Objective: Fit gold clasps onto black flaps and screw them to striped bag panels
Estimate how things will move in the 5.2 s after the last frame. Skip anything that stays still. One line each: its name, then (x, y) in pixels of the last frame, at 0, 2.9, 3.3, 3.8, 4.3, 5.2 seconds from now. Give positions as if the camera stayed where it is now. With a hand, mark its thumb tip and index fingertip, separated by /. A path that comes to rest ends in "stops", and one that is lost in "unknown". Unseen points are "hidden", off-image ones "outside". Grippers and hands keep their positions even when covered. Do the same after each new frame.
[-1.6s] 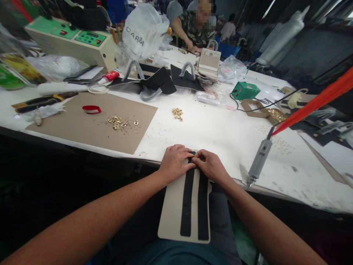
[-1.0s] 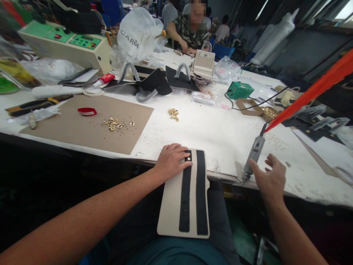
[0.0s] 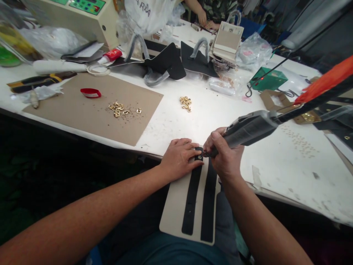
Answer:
beige striped bag panel with black back and wrapped handle: (191, 195) (192, 194) (162, 173) (165, 179) (168, 187) (209, 196)
gray electric screwdriver: (245, 131) (273, 161) stops
left hand: (202, 163)/(201, 154) (143, 150)/(183, 148) (139, 167)/(150, 161) unknown

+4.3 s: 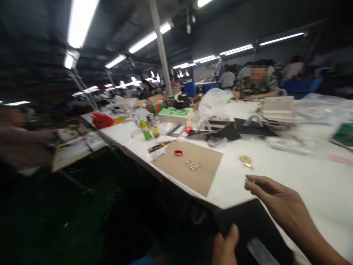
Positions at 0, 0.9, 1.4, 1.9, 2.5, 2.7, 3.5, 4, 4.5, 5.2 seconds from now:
beige striped bag panel with black back and wrapped handle: (256, 241) outside outside outside outside outside outside outside outside (319, 253)
left hand: (227, 219)/(227, 212) outside/(312, 258) outside outside outside/(293, 245) outside/(317, 256) (309, 244)/(298, 226) (298, 227)/(279, 197) (304, 234)/(300, 223) (299, 235)/(297, 221)
right hand: (246, 183)/(246, 182) outside outside outside outside unknown

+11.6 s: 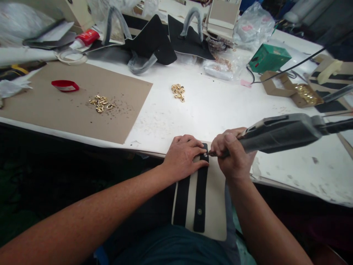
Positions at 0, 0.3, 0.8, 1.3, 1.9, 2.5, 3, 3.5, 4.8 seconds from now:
beige striped bag panel with black back and wrapped handle: (200, 194) (201, 193) (201, 194) (202, 194) (202, 193) (207, 196) (207, 197) (218, 216) (219, 212)
gray electric screwdriver: (270, 135) (265, 131) (270, 135) (273, 135) (264, 134) (309, 126) (294, 170) stops
left hand: (209, 164)/(207, 153) (208, 163)/(207, 155) (209, 163)/(207, 155) (212, 160)/(207, 155) (211, 157)/(206, 153) (211, 160)/(209, 151) (209, 160)/(204, 151) (224, 185)/(212, 160) (227, 185)/(228, 173)
right hand: (225, 135)/(230, 141) (219, 136)/(224, 144) (220, 139)/(221, 139) (221, 138)/(225, 143) (218, 138)/(220, 145) (264, 130)/(257, 120) (281, 188)/(301, 174) (224, 222)/(215, 197) (240, 189)/(234, 183)

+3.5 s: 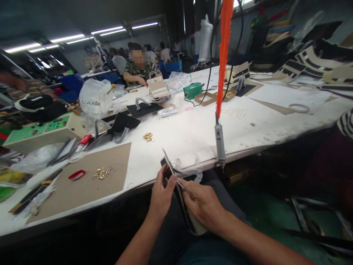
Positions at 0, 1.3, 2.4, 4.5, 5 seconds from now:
beige striped bag panel with black back and wrapped handle: (182, 193) (175, 188) (180, 176) hidden hidden
beige striped bag panel with black back and wrapped handle: (122, 123) (122, 123) (122, 123) (122, 123) (116, 141)
left hand: (174, 173)/(171, 165) (170, 171)/(177, 166) (173, 178)/(180, 175) unknown
right hand: (185, 194)/(174, 182) (180, 170)/(175, 168) (194, 153)/(198, 147) (110, 141)/(106, 136) (118, 133)/(119, 137)

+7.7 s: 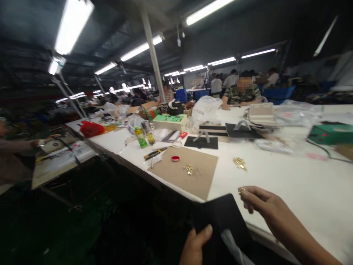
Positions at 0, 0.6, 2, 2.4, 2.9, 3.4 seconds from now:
beige striped bag panel with black back and wrapped handle: hidden (310, 264) outside outside outside outside
small gold clasp: (242, 191) (316, 259) outside outside outside hidden
right hand: (239, 190)/(238, 196) outside/(318, 263) outside outside outside (307, 239)/(305, 249)

